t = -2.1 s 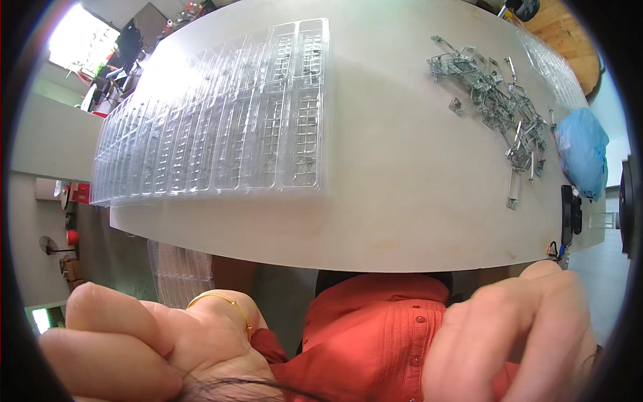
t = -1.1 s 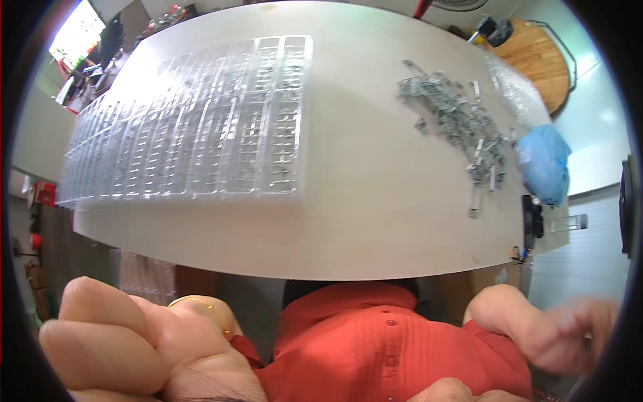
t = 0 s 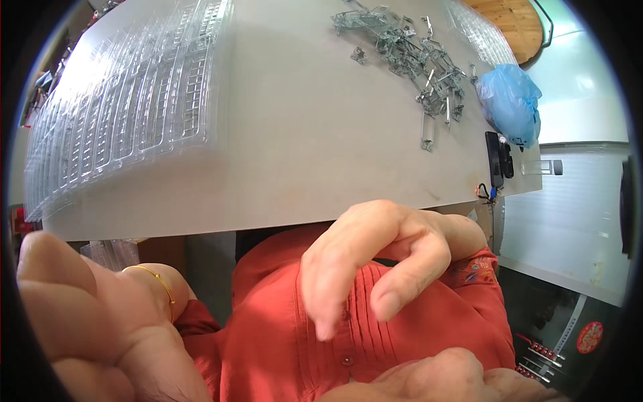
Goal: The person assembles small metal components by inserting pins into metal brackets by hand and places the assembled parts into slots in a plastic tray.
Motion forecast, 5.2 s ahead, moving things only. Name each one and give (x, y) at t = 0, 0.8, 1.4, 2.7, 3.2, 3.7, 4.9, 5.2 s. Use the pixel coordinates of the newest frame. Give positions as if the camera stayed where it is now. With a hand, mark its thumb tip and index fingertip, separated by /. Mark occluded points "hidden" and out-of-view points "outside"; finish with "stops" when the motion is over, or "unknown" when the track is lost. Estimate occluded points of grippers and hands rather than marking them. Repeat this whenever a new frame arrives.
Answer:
metal bracket with end plates: hidden hidden (355, 19) (350, 88) (322, 107) (321, 103) (336, 111) (342, 120)
small dark metal pin: hidden (363, 103) hidden hidden (332, 85) (347, 84) (344, 87) (368, 71)
left hand: (145, 315)/(90, 347) (365, 72)/(344, 84) (358, 29)/(352, 26) (336, 105)/(338, 94) (318, 82)/(328, 100) (322, 90)/(332, 101) (335, 122)/(337, 117) (340, 133)/(339, 133)
right hand: (378, 315)/(333, 327) (366, 108)/(365, 101) (362, 107)/(362, 108) (384, 76)/(377, 78) (340, 84)/(340, 83) (353, 88)/(352, 87) (350, 94)/(349, 94) (369, 77)/(364, 79)

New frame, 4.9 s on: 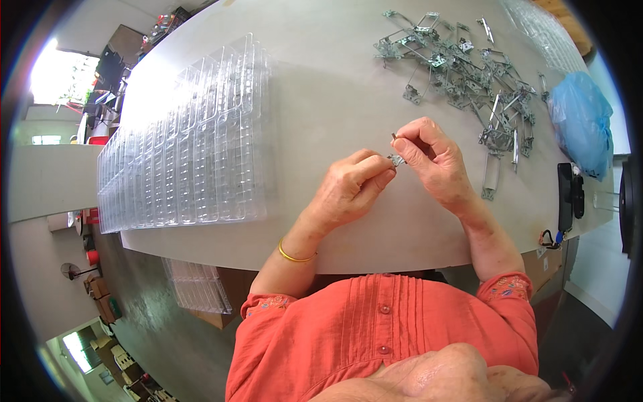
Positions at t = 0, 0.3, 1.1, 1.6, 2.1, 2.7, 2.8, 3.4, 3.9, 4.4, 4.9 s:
metal bracket with end plates: (387, 164) (395, 171) (370, 148) (382, 158) (391, 165) (378, 148) (377, 155) (373, 167) (377, 134) (365, 158) (364, 163)
small dark metal pin: (394, 137) (418, 116) (390, 139) (390, 144) (415, 111) (385, 144) (383, 145) (387, 147) (410, 118) (392, 130) (386, 141)
left hand: (387, 174)/(388, 170) (393, 187)/(392, 185) (369, 152)/(372, 163) (377, 169)/(378, 170) (384, 170)/(387, 183) (374, 155)/(379, 165) (378, 161)/(382, 169) (371, 148)/(377, 158) (373, 161)/(360, 110) (354, 149)/(370, 127) (368, 150)/(377, 142)
right hand: (400, 145)/(400, 143) (419, 124)/(414, 126) (398, 141)/(398, 149) (401, 137)/(391, 150) (423, 113)/(414, 123) (397, 145)/(393, 148) (397, 147)/(398, 145) (400, 145)/(392, 144) (419, 120)/(408, 121) (404, 137)/(394, 133) (399, 149)/(392, 142)

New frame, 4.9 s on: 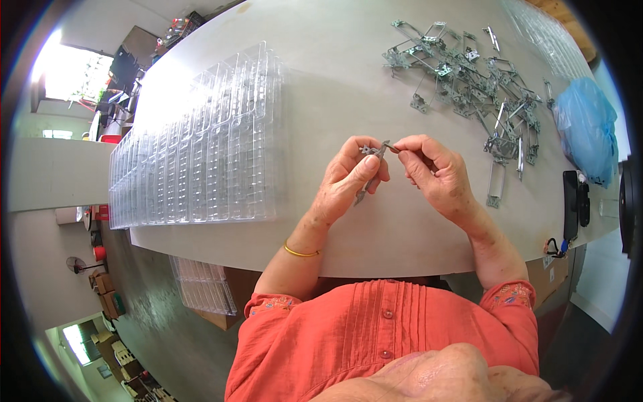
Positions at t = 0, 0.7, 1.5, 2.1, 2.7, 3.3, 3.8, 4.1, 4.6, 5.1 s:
metal bracket with end plates: (371, 169) (378, 164) (367, 164) (389, 159) (402, 173) (369, 162) (374, 164) (373, 164) (353, 148) (364, 143)
small dark metal pin: (392, 148) (388, 151) (393, 146) (395, 149) (404, 153) (390, 146) (387, 153) (387, 157) (375, 171) (398, 140)
left hand: (374, 157)/(384, 149) (390, 171)/(383, 157) (364, 149)/(379, 149) (388, 170)/(386, 156) (404, 184)/(388, 165) (366, 148)/(370, 148) (384, 169)/(370, 155) (380, 167)/(373, 150) (336, 138)/(349, 124) (331, 147)/(351, 124)
right hand: (404, 156)/(398, 149) (399, 162)/(391, 151) (399, 153)/(395, 153) (408, 146)/(395, 148) (409, 149)/(401, 154) (400, 154)/(396, 153) (394, 160)/(392, 170) (397, 161)/(397, 171) (388, 175)/(382, 177) (406, 146)/(399, 152)

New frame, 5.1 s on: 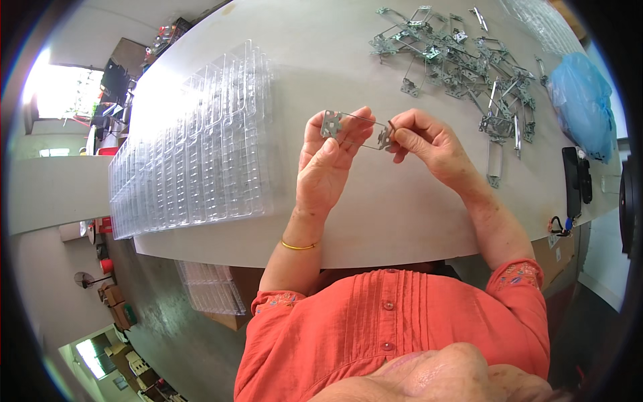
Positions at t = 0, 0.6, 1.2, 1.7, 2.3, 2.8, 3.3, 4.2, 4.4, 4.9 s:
metal bracket with end plates: (357, 131) (370, 134) (370, 130) (376, 134) (368, 127) (368, 129) (383, 145) (376, 137) (364, 133) (381, 148)
small dark metal pin: (391, 126) (400, 118) (397, 119) (395, 118) (391, 122) (392, 123) (401, 125) (389, 123) (393, 130) (402, 107)
left hand: (324, 137)/(341, 112) (341, 131)/(357, 141) (353, 136)/(366, 136) (362, 140)/(374, 141) (343, 135)/(359, 130) (348, 138)/(362, 140) (366, 149)/(377, 151) (362, 144)/(369, 150) (363, 141)/(363, 145) (366, 144)/(364, 135)
right hand: (399, 130)/(393, 137) (408, 125)/(412, 123) (405, 128)/(411, 131) (404, 126)/(406, 134) (398, 129)/(401, 137) (399, 125)/(400, 132) (406, 123)/(399, 134) (398, 130)/(395, 137) (400, 138)/(398, 143) (407, 116)/(406, 121)

